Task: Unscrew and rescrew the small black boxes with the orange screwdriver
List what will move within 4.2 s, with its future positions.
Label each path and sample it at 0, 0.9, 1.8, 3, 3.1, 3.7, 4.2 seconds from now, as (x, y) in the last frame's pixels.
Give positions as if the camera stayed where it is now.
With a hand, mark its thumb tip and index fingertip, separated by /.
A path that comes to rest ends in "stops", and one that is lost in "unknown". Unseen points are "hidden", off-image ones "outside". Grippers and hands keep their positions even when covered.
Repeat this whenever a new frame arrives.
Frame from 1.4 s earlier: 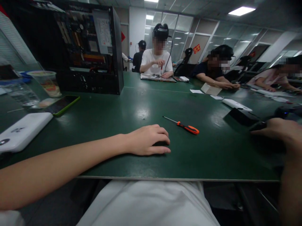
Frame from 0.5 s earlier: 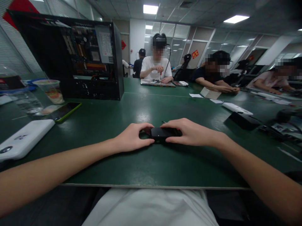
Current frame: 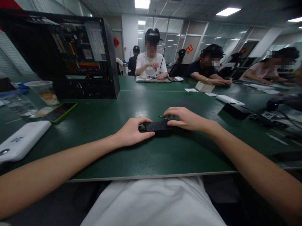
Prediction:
orange and black screwdriver: (166, 118) (175, 103) (169, 121) (177, 112) (178, 110) (172, 111) (172, 109)
left hand: (154, 134)/(153, 125) (150, 126)/(153, 118) (160, 137)/(153, 115) (159, 140)/(154, 117) stops
right hand: (165, 124)/(162, 120) (175, 100)/(177, 92) (160, 117)/(157, 117) (172, 112)/(175, 96) (174, 111)/(177, 94) (168, 115)/(169, 97) (167, 114)/(168, 96)

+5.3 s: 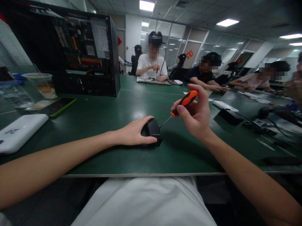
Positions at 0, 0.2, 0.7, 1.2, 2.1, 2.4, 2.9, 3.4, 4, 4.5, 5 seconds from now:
orange and black screwdriver: (180, 107) (180, 108) (173, 101) (170, 102) (172, 110) (172, 112) (172, 118) (174, 116) (172, 114) (173, 115) (170, 113)
small black box with green circuit board: (154, 132) (154, 132) (154, 132) (154, 132) (153, 133) (150, 126) (146, 120) (147, 121) (150, 123) stops
flat black box lid: (154, 128) (154, 128) (154, 128) (154, 128) (153, 129) (151, 123) (147, 118) (149, 120) stops
left hand: (158, 141)/(155, 118) (157, 141)/(156, 119) (158, 141)/(155, 118) (158, 141)/(154, 117) (158, 143)/(154, 120) (156, 137)/(150, 113) (151, 132)/(147, 107) (153, 135)/(150, 107) (155, 139)/(153, 108) (155, 140)/(153, 108) (154, 137)/(150, 108)
right hand: (177, 109)/(186, 87) (176, 108)/(184, 88) (169, 103)/(171, 93) (167, 100)/(153, 98) unknown

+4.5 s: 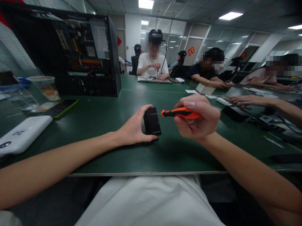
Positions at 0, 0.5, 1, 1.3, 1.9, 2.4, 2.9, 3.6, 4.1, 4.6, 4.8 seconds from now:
orange and black screwdriver: (174, 113) (171, 111) (172, 111) (171, 111) (169, 107) (168, 107) (170, 110) (184, 115) (182, 114) (174, 109) (178, 111)
small black box with green circuit board: (151, 122) (151, 121) (151, 121) (151, 121) (150, 122) (149, 122) (150, 127) (148, 132) stops
flat black box lid: (153, 121) (152, 119) (152, 120) (152, 119) (151, 119) (150, 119) (151, 124) (148, 130) stops
left hand: (157, 139)/(154, 106) (156, 136)/(152, 106) (156, 136)/(151, 107) (156, 135)/(151, 107) (156, 135)/(150, 108) (156, 133)/(149, 109) (156, 136)/(151, 111) (155, 142)/(152, 129) stops
right hand: (171, 120)/(182, 105) (173, 114)/(173, 110) (172, 112)/(173, 104) (170, 113)/(173, 105) (166, 109)/(171, 100) (167, 110)/(169, 94) (169, 103)/(174, 106) (190, 99)/(190, 111) (186, 99)/(186, 108) (176, 95)/(177, 102) (179, 96)/(181, 102)

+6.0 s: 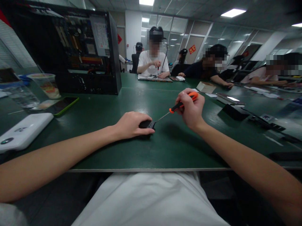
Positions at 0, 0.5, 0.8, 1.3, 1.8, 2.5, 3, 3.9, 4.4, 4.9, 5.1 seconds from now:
orange and black screwdriver: (177, 107) (161, 114) (160, 116) (162, 119) (165, 115) (160, 118) (157, 121) (161, 116) (157, 117) (156, 119) (155, 119)
flat black box lid: (148, 124) (147, 126) (147, 126) (147, 126) (148, 126) (147, 125) (147, 124) (147, 122) (141, 107) (139, 115) (139, 117)
left hand: (154, 132)/(151, 122) (155, 134)/(152, 124) (155, 135)/(153, 124) (155, 134)/(153, 124) (155, 134)/(152, 124) (149, 135)/(150, 123) (143, 133)/(146, 123) (143, 129)/(147, 120) (142, 106)/(137, 116) (138, 114)/(136, 117) (136, 117)/(137, 116)
right hand: (179, 94)/(179, 102) (159, 105)/(160, 107) (156, 108)/(157, 112) (157, 110)/(167, 119) (161, 106)/(171, 116) (157, 110)/(167, 120) (154, 117)/(162, 126) (157, 109)/(167, 119) (157, 115)/(163, 116) (155, 119)/(160, 119) (154, 116)/(155, 116)

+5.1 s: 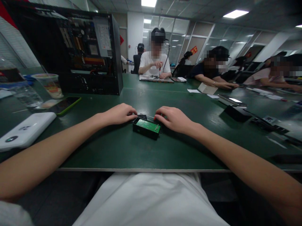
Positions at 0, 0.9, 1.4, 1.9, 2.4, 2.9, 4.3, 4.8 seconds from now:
small black box with green circuit board: (147, 129) (174, 103) (251, 123) (259, 128) (257, 130) stops
flat black box lid: (141, 117) (141, 119) (145, 123) (147, 120) (155, 132) (160, 134) (258, 129) (253, 130)
left hand: (138, 117)/(138, 117) (140, 123)/(139, 120) (144, 125)/(149, 125) (147, 123)/(151, 122) (155, 138)/(156, 136) (156, 139)/(161, 136) (154, 135)/(157, 136) (154, 136)/(156, 137)
right hand: (155, 116)/(156, 117) (173, 108)/(171, 95) (248, 126)/(253, 119) (244, 119)/(245, 114) (154, 135)/(147, 122) (166, 142)/(155, 130) (258, 129)/(261, 124) (253, 128)/(253, 121)

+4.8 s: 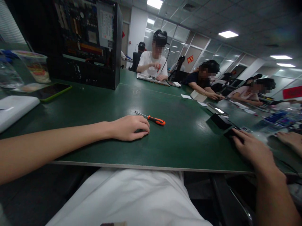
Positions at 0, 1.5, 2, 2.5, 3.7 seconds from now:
right hand: (232, 135)/(232, 129) (232, 131)/(233, 131) (234, 125)/(235, 129) (238, 127)/(234, 131) unknown

